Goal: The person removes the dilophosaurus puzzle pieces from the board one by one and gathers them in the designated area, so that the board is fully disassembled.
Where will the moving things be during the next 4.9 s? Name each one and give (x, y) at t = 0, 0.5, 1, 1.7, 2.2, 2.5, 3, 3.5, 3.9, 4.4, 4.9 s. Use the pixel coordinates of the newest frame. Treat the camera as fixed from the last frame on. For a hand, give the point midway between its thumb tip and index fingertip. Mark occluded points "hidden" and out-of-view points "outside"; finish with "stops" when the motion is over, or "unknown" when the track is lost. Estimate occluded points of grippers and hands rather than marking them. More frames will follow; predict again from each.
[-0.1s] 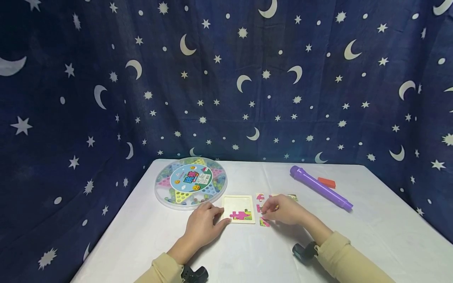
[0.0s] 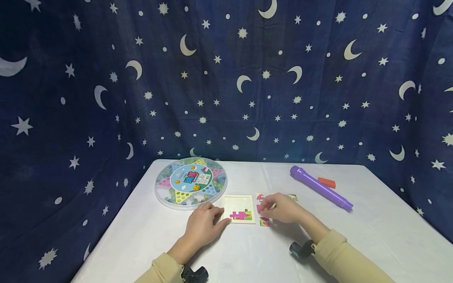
mostly pink edge puzzle piece: (239, 215) (239, 215) (238, 216) (238, 216) (239, 215) (239, 215) (238, 214) (242, 213) (263, 215) (281, 225) (281, 225)
right hand: (263, 216) (247, 214) (244, 216) (244, 216) (245, 215) (245, 216) (242, 215) (247, 213) (268, 215) (285, 223) (283, 221)

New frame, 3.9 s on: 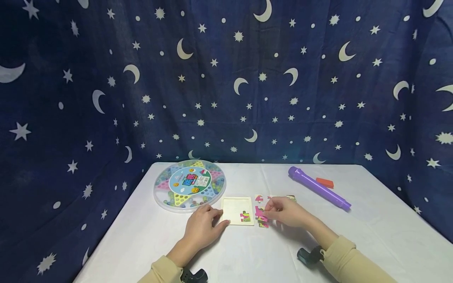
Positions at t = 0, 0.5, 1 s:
mostly pink edge puzzle piece: (262, 215) (280, 225) (280, 225)
right hand: (267, 215) (283, 223) (282, 221)

